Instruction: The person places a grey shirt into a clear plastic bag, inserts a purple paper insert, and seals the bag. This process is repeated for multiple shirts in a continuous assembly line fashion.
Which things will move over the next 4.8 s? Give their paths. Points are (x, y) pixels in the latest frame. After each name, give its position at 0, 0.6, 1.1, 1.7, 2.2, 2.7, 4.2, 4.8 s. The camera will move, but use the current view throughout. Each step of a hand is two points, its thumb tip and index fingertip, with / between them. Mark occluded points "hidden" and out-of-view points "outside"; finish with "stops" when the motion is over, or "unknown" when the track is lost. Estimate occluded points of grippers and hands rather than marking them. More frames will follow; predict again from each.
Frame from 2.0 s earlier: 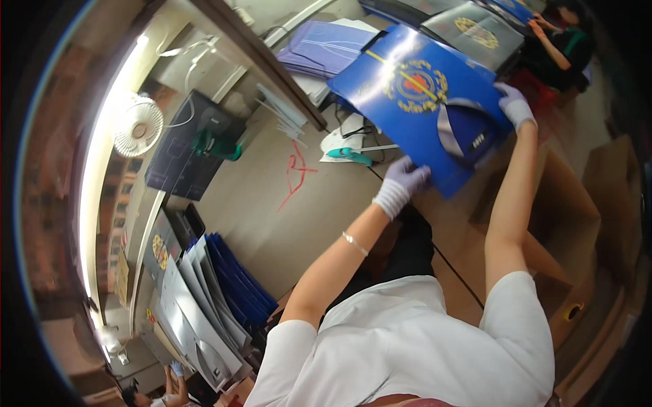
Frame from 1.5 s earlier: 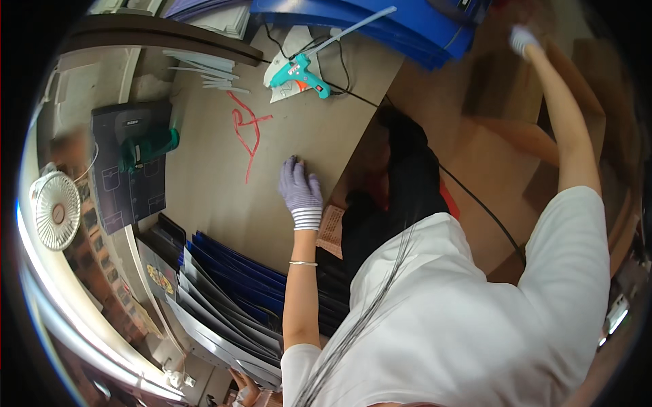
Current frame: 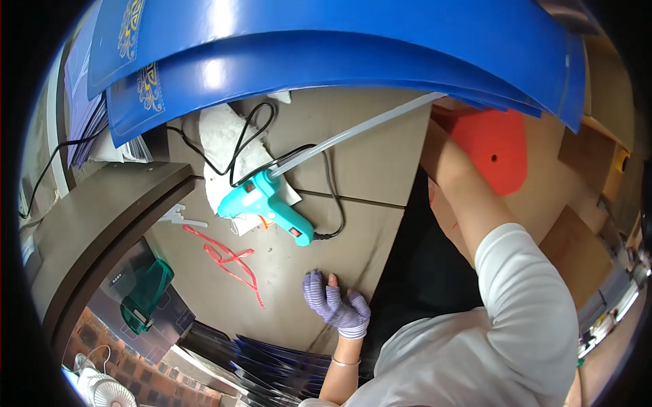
black pouch with buckle straps: hidden (434, 135) outside hidden hidden hidden hidden hidden
left hand: (346, 291)/(329, 277) (343, 289)/(331, 276) (341, 274)/(326, 266) (300, 301)/(286, 288) (321, 317)/(314, 308) (353, 394)/(344, 384) unknown
right hand: (367, 84)/(371, 72) (434, 116)/(434, 102) outside/(574, 403) unknown

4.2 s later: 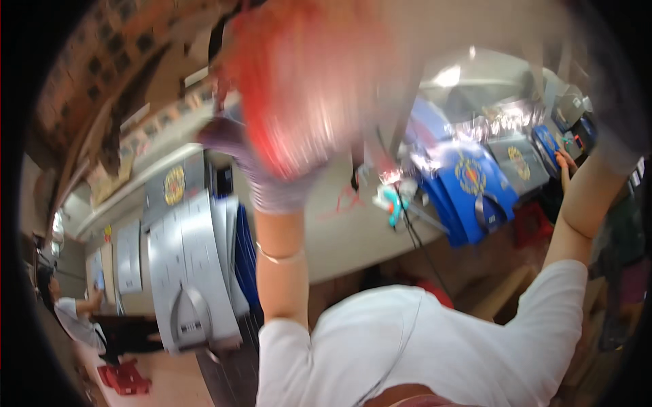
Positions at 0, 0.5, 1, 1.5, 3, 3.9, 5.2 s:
stack of clear plastic bags with red edges: (336, 86) (312, 251) (318, 250) (316, 255) (313, 218) stops
left hand: (261, 129)/(331, 81) (302, 270)/(301, 258) (302, 274)/(309, 269) (304, 272)/(308, 270) (328, 274)/(328, 273) (339, 289)/(340, 280) (379, 233)/(378, 225)

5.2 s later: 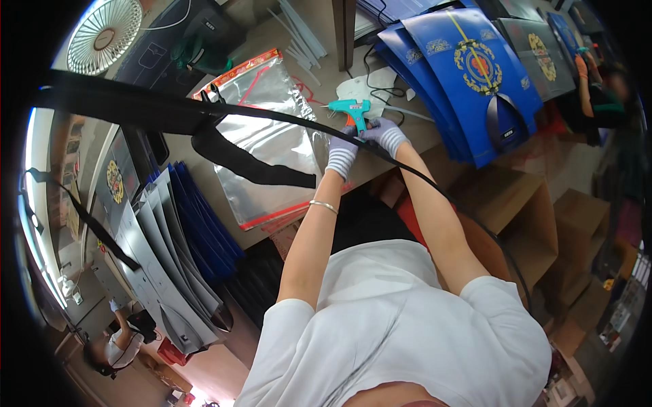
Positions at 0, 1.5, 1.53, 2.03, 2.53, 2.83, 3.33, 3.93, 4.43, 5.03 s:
teal hot glue gun: (352, 110) (354, 90) stops
bunch of purple paper jeans inserts: (387, 10) (387, 10) (387, 10) (387, 10) (387, 10) (387, 10) (387, 10) outside outside outside
left hand: (357, 140)/(355, 128) (356, 110)/(352, 107) (355, 110)/(351, 107) (354, 123)/(347, 111) (317, 167)/(313, 154) (303, 187)/(305, 177) (354, 177)/(358, 170) (347, 163)/(352, 155) (345, 167)/(350, 160) (342, 164)/(345, 157)
right hand: (361, 136)/(366, 131) (496, 175)/(487, 172) (513, 171)/(500, 168) (519, 141)/(519, 147) (462, 84)/(461, 74) (420, 69)/(420, 64) (365, 4)/outside outside outside/(372, 1) outside

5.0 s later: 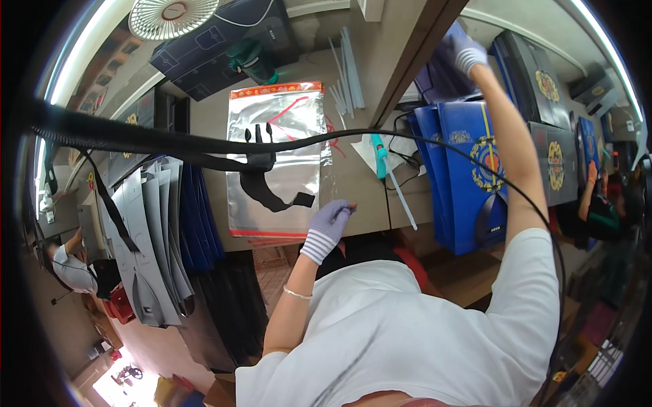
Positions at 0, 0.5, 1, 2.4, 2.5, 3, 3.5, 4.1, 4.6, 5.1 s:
teal hot glue gun: (379, 155) (379, 155) (379, 155) (394, 150) (381, 149) (381, 150) (377, 161) (377, 161) (377, 161) hidden
bunch of purple paper jeans inserts: (444, 69) (499, 45) (462, 59) (509, 65) (523, 63) (527, 251) (453, 312) (360, 284) (348, 263) (398, 193)
left hand: (346, 212)/(350, 206) (370, 194)/(375, 188) (358, 191)/(362, 185) (399, 173)/(386, 162) (388, 169)/(376, 163) (378, 167)/(370, 162) (389, 282)/(390, 277) (355, 281)/(362, 269) (317, 273)/(333, 249) (367, 195)/(353, 179)
right hand: (451, 48)/(455, 43) (526, 40)/(528, 38) (444, 48)/(446, 46) (548, 49)/(552, 43) (561, 57)/(561, 50) (560, 298)/(568, 281) (476, 358)/(488, 341) (335, 320)/(339, 305) (404, 223)/(411, 206) (433, 186)/(448, 170)

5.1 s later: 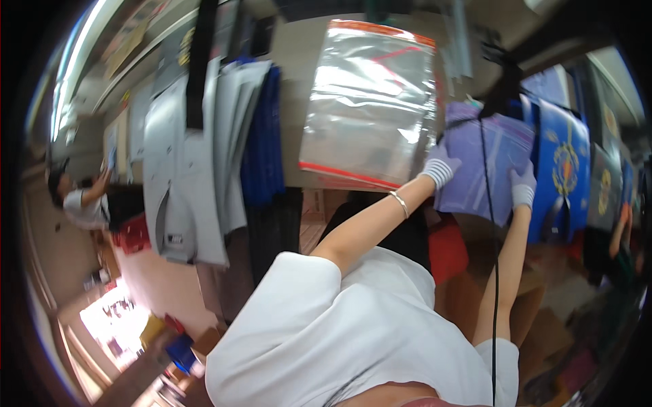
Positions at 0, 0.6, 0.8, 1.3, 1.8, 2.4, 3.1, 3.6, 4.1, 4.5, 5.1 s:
stack of clear plastic bags with red edges: (372, 104) (372, 104) (372, 104) (372, 104) (372, 104) (372, 104) (372, 104) (388, 110) (349, 120) (341, 120) (341, 120)
grey paper shirt: (178, 173) (178, 173) (181, 163) (176, 149) (119, 191) (251, 340) (448, 202) (434, 206) (455, 203) (458, 173) (440, 202)
single clear plastic bag with red strip: hidden hidden hidden hidden hidden hidden (373, 106) (392, 105) (353, 110) (351, 109) (352, 98)
left hand: (456, 159)/(441, 141) (195, 214)/(168, 195) (188, 180)/(164, 155) (199, 155)/(181, 133) (105, 232)/(99, 208) (248, 406)/outside (321, 72)/(304, 74) (341, 73)/(327, 73) (305, 73)/(293, 73) (358, 160)/(360, 159) (368, 134)/(366, 135)
right hand: (512, 168)/(525, 158) (388, 226)/(389, 222) (403, 246)/(402, 242) (401, 272)/(399, 269) (383, 225)/(381, 223) (363, 299)/(340, 278) (461, 271)/(471, 259) (445, 273)/(453, 262) (454, 277)/(460, 269) (466, 242)/(472, 235) (445, 275)/(453, 267)

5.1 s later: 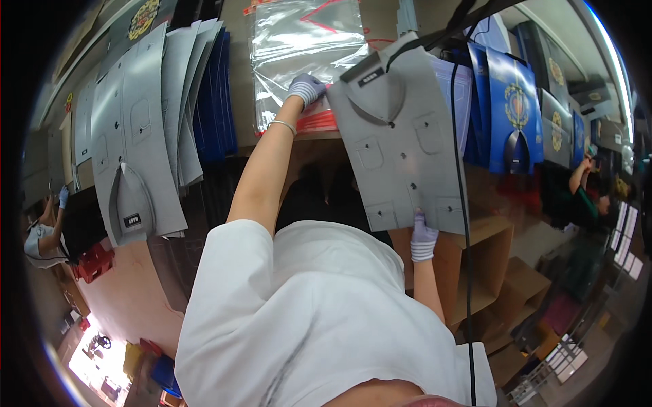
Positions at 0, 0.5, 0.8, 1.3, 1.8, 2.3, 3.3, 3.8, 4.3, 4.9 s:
grey paper shirt: (400, 142) (421, 174) (372, 186) (364, 163) (368, 161) (374, 157) (349, 156) (336, 144) (330, 141) (331, 140)
single clear plastic bag with red strip: (308, 56) (307, 60) (312, 59) (316, 60) (314, 60) (314, 59) (314, 71) (317, 68) (315, 72) (325, 114)
left hand: (324, 88)/(321, 90) (301, 70)/(295, 67) (313, 91)/(309, 88) (315, 109)/(311, 98) (276, 118)/(274, 115) (281, 115)/(277, 113) (285, 118)/(280, 121) (285, 106)/(281, 104) (270, 114)/(265, 112) (290, 190)/(289, 185)
right hand: (418, 211)/(424, 204) (468, 229)/(468, 218) (435, 219)/(431, 207) (410, 211)/(410, 197) (412, 215)/(412, 201) (413, 211)/(416, 195) (369, 233)/(369, 238) (371, 76)/(379, 72) (375, 77)/(380, 70) (394, 168)/(394, 161)

